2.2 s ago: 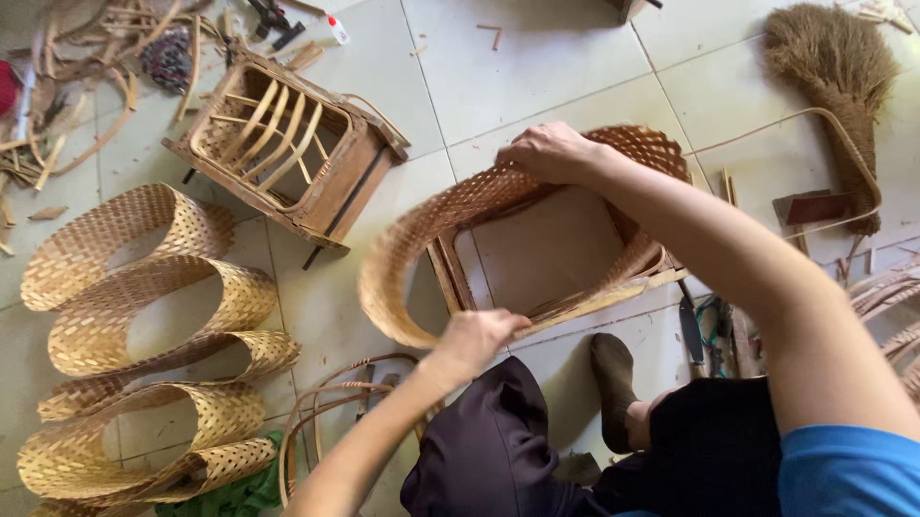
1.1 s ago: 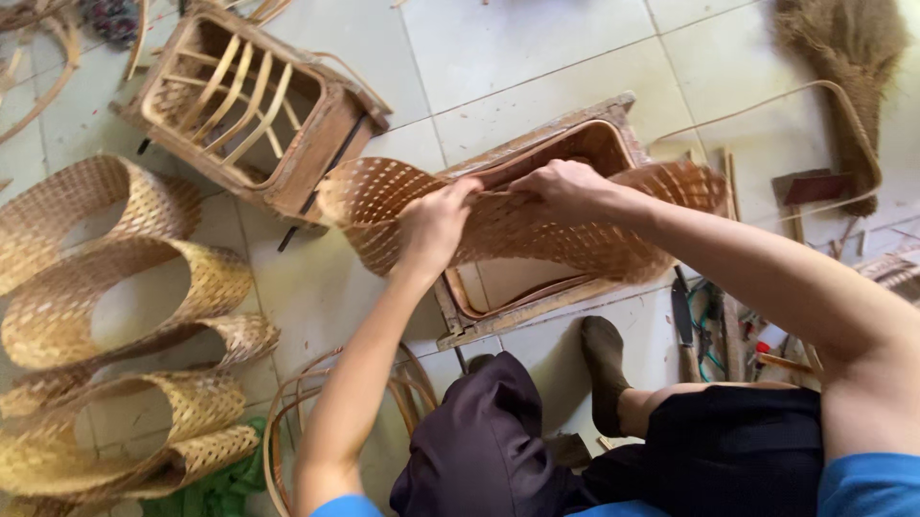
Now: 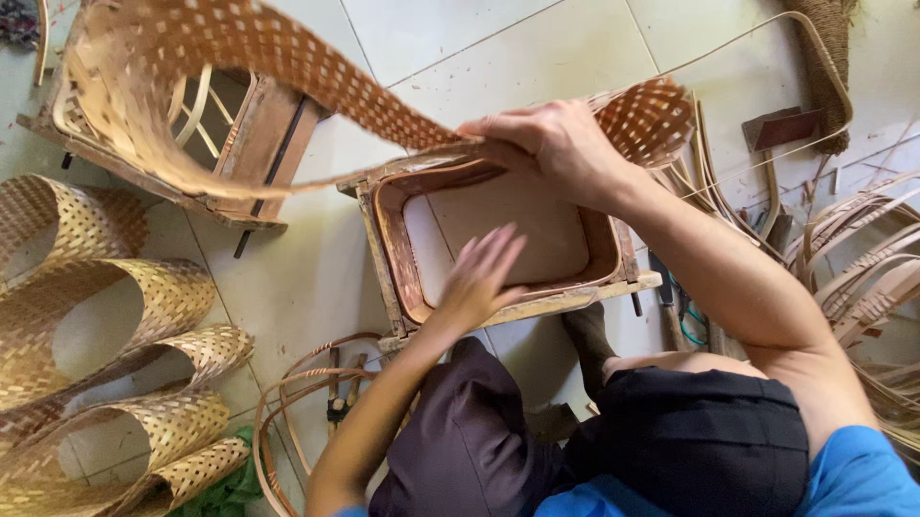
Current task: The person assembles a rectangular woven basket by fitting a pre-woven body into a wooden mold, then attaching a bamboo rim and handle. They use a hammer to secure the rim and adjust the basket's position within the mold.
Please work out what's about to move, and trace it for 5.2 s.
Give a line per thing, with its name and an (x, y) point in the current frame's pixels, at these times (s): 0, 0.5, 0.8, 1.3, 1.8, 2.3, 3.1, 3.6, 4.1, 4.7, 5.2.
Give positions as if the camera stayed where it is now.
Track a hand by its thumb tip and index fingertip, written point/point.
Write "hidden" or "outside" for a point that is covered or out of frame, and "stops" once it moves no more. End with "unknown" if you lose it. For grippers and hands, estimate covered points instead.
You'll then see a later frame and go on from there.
woven bamboo basket body: (388, 122) (448, 81) (475, 93) (462, 131) (458, 236) (519, 220) (496, 237) (499, 226) (492, 229) (493, 235) (475, 208)
left hand: (525, 295)/(517, 240) (640, 248)/(629, 208) (628, 256)/(623, 231) (385, 289)/(308, 284) (253, 322)/(260, 285) (389, 268)/(380, 238) (415, 240)/(396, 247) (470, 247)/(471, 233) (476, 245)/(475, 238) (504, 254)/(487, 216) (406, 205)/(392, 170)
right hand: (480, 146)/(461, 128) (530, 126)/(522, 98) (538, 126)/(522, 104) (535, 153)/(510, 131) (483, 221)/(458, 211) (534, 218)/(508, 203) (486, 242)/(483, 235) (491, 246)/(482, 231) (597, 208)/(591, 191) (602, 227)/(599, 199) (649, 375)/(570, 338)

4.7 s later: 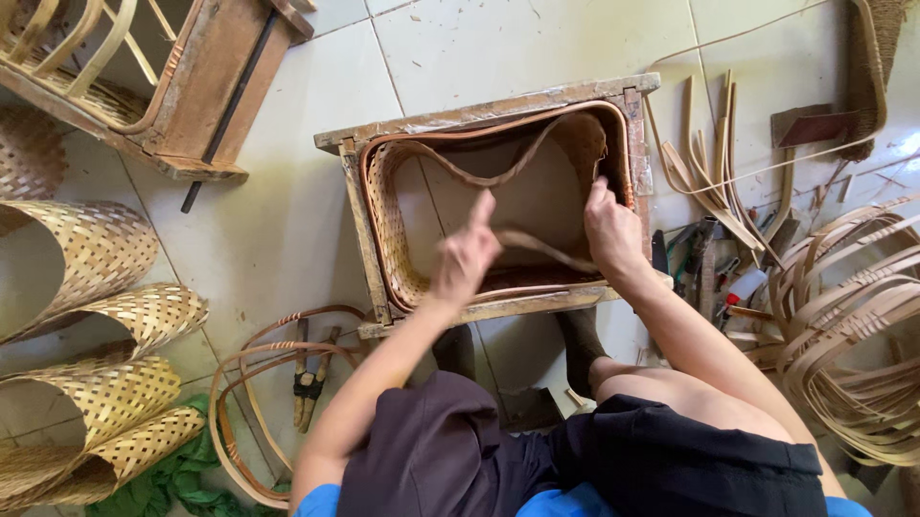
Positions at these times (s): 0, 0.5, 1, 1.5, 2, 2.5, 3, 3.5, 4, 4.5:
left hand: (500, 234)/(488, 190) (394, 166)/(381, 123) (371, 128)/(366, 113) (384, 161)/(361, 124) (363, 157)/(332, 148) (366, 166)/(343, 155) (377, 196)/(354, 176) (418, 340)/(402, 303) (510, 222)/(507, 205) (530, 303)/(535, 289)
right hand: (605, 211)/(606, 181) (729, 478)/(656, 445) (724, 491)/(641, 474) (478, 167)/(472, 160) (474, 138)/(468, 123) (472, 137)/(474, 130) (472, 134)/(473, 127) (581, 241)/(571, 223) (608, 318)/(606, 286) (639, 289)/(616, 281)

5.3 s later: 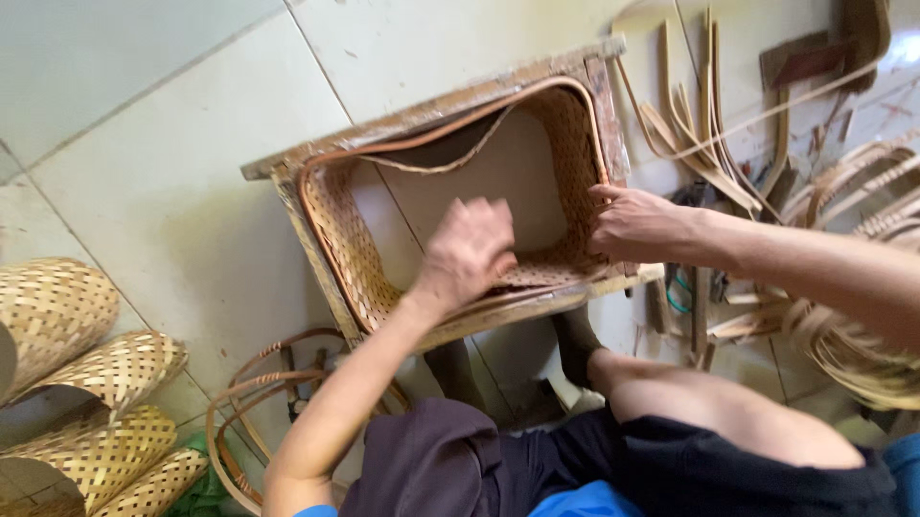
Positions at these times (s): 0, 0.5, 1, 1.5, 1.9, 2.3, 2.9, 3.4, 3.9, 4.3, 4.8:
left hand: (512, 254)/(506, 234) (476, 159)/(433, 76) (462, 132)/(436, 75) (472, 133)/(428, 84) (462, 134)/(429, 96) (459, 132)/(429, 98) (499, 336)/(490, 287) (481, 304)/(478, 288) (478, 292)/(475, 279) (475, 299)/(472, 285) (471, 299)/(468, 287)
right hand: (623, 246)/(628, 247) (554, 127)/(542, 88) (437, 158)/(444, 160) (459, 134)/(454, 107) (459, 111)/(459, 100) (434, 183)/(428, 178) (468, 288)/(460, 281) (498, 306)/(499, 285) (515, 294)/(491, 270) (494, 299)/(486, 278) (497, 301)/(484, 286)

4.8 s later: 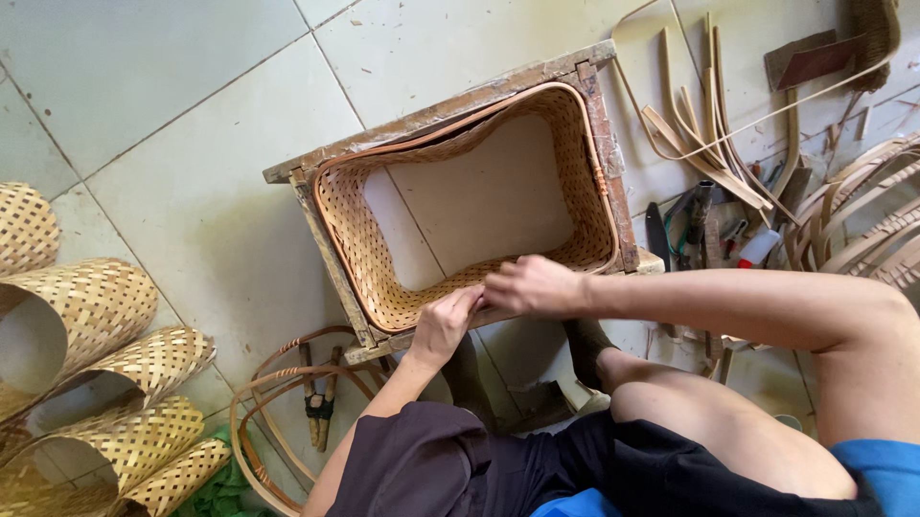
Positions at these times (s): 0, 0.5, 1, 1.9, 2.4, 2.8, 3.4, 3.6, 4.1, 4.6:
thin bent bamboo hoop strip: (756, 65) (756, 65) (756, 65) (768, 20) (518, 175) (509, 176) (481, 195) (475, 188) stops
left hand: (480, 300)/(477, 288) (479, 299)/(479, 285) (486, 327)/(486, 291) (496, 319)/(483, 282) (540, 239)/(558, 215) (547, 257)/(555, 246) (518, 266)/(525, 257) (521, 259)/(526, 248) (446, 169)/(440, 140) (445, 159)/(451, 149)
right hand: (506, 303)/(494, 288) (496, 301)/(490, 285) (512, 314)/(504, 298) (679, 106)/(683, 117) (724, 229)/(722, 224) (578, 63)/(574, 57) (535, 69)/(551, 51) (549, 93)/(571, 86) (581, 122)/(561, 99) (582, 173)/(564, 135)

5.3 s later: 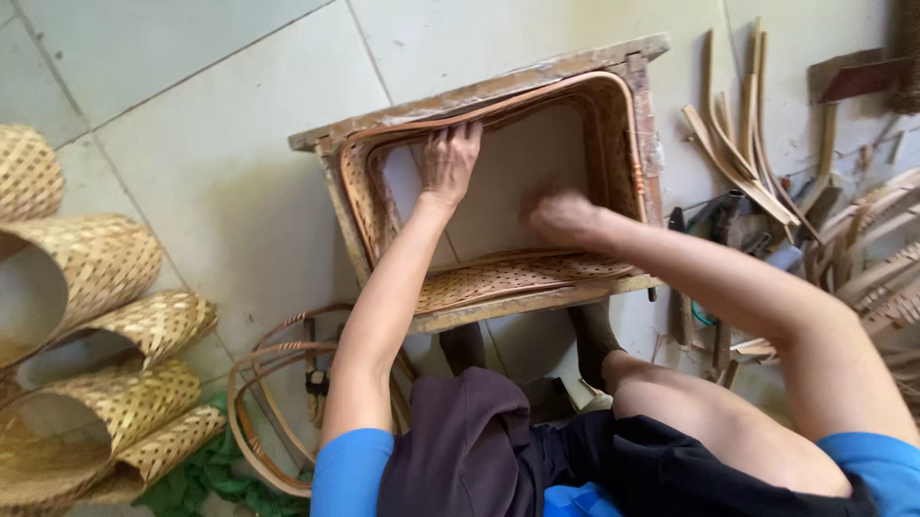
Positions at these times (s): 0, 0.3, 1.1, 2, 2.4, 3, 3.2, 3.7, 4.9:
left hand: (467, 130)/(475, 110) (445, 243)/(441, 238) (430, 260)/(427, 269) (513, 305)/(523, 290) (527, 309)/(535, 295) (536, 312)/(541, 296) (536, 309)/(541, 296) (530, 305)/(538, 288) (529, 315)/(533, 301)
right hand: (536, 224)/(546, 227) (507, 247)/(516, 257) (515, 257)/(506, 254) (634, 257)/(607, 241) (663, 273)/(666, 248) (668, 276)/(673, 259) (665, 276)/(673, 261) (665, 272)/(666, 256) (660, 276)/(676, 263)

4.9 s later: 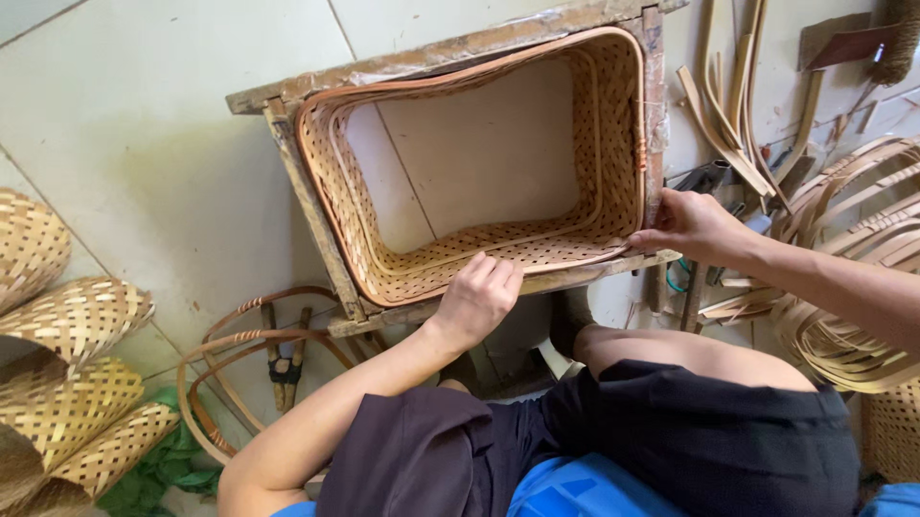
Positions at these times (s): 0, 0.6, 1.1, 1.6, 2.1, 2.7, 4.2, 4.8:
left hand: (509, 285)/(513, 270) (471, 300)/(481, 285) (475, 310)/(482, 295) (478, 304)/(481, 294) (460, 312)/(481, 287) (462, 298)/(480, 272) (288, 122)/(264, 124) (298, 122)/(271, 117)
right hand: (635, 240)/(649, 226) (527, 283)/(518, 265) (510, 294)/(496, 273) (524, 289)/(521, 272) (513, 284)/(491, 266) (521, 281)/(497, 266) (421, 82)/(408, 71) (421, 81)/(409, 71)

